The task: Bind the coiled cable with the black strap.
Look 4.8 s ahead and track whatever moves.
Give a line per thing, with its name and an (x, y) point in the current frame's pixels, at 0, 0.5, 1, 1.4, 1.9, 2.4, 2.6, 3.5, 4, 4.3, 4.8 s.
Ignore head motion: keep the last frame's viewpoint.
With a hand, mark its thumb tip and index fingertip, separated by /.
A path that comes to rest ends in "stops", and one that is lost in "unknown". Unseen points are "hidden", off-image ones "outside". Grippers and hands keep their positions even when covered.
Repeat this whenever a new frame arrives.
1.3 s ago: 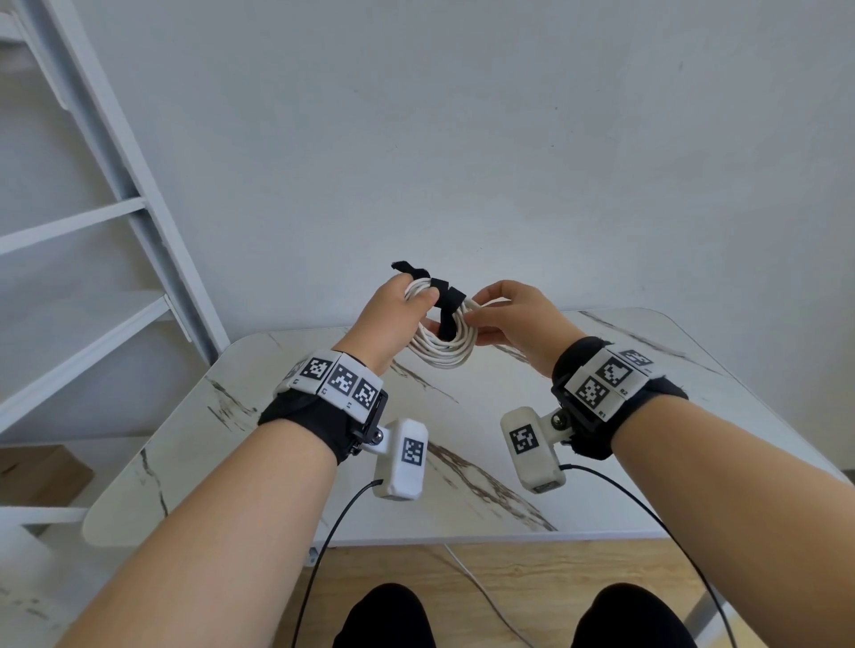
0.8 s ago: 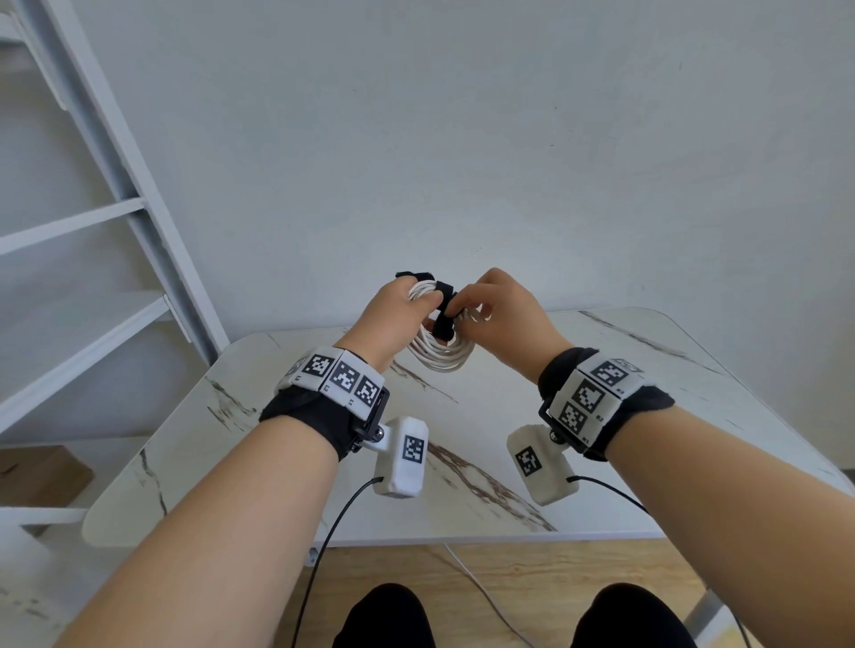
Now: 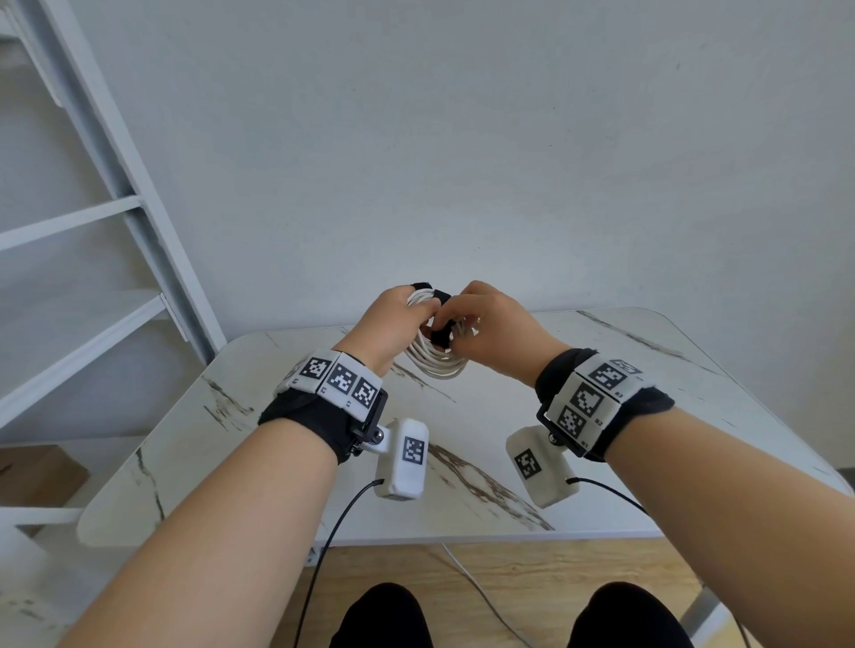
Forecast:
coiled white cable: (437, 337) (441, 337) (455, 336) (447, 347) (445, 365) (431, 358) (432, 357) (441, 349) (443, 343) (447, 342) (448, 334)
black strap: (442, 311) (444, 308) (460, 304) (462, 313) (467, 317) (451, 322) (453, 321) (450, 317) (447, 308) (449, 307) (432, 308)
left hand: (437, 300)/(445, 307) (435, 299)/(439, 304) (450, 300)/(455, 305) (467, 315)/(461, 311) (473, 340)/(467, 336) (457, 324)/(438, 338) (448, 327)/(438, 336) (449, 302)/(442, 313) (443, 300)/(438, 307) (443, 298)/(447, 302) (426, 304)/(431, 315)
right hand: (448, 339)/(433, 329) (461, 316)/(449, 314) (464, 291)/(469, 298) (472, 295)/(472, 299) (461, 293)/(461, 302) (461, 313)/(450, 307) (466, 309)/(453, 302) (466, 320)/(459, 307) (454, 319)/(448, 320) (457, 318)/(451, 320) (450, 327)/(460, 319)

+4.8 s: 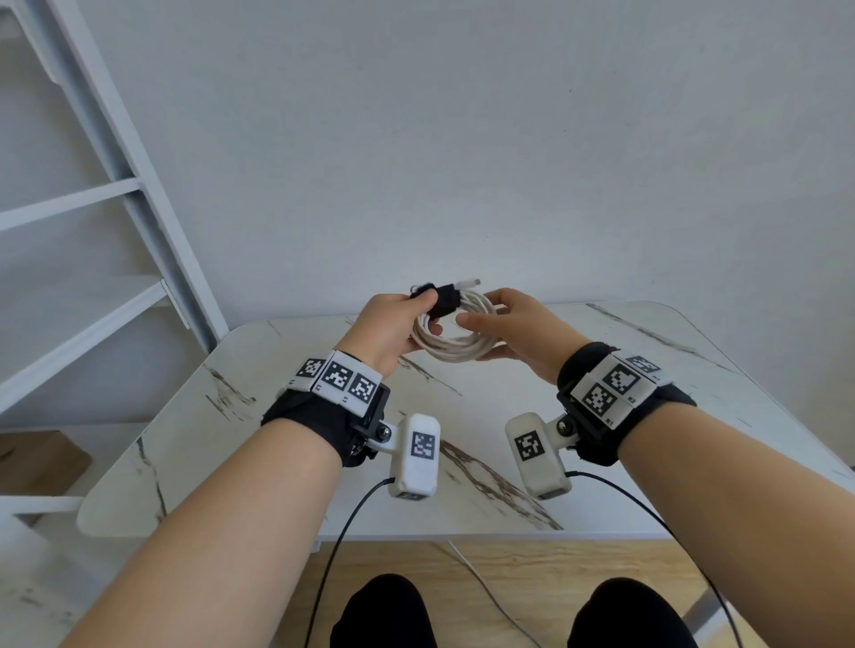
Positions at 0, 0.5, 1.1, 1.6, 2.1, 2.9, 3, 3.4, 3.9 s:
coiled white cable: (456, 326) (461, 333) (460, 336) (459, 333) (456, 329) (471, 324) (472, 326) (479, 327) (465, 328)
black strap: (440, 299) (440, 326) (441, 336) (441, 333) (438, 324) (451, 311) (452, 311) (453, 319) (443, 319)
left hand: (433, 294)/(438, 306) (438, 318)/(435, 337) (442, 328)/(436, 342) (442, 327)/(440, 338) (437, 317)/(442, 326) (460, 313)/(448, 313) (459, 315)/(449, 314) (452, 319)/(454, 319) (441, 313)/(444, 327)
right hand: (458, 319)/(467, 311) (477, 322)/(492, 316) (474, 331)/(480, 320) (468, 324)/(459, 309) (463, 321)/(456, 319) (466, 304)/(479, 297) (464, 303)/(482, 292) (464, 304)/(480, 304) (482, 320)/(486, 319)

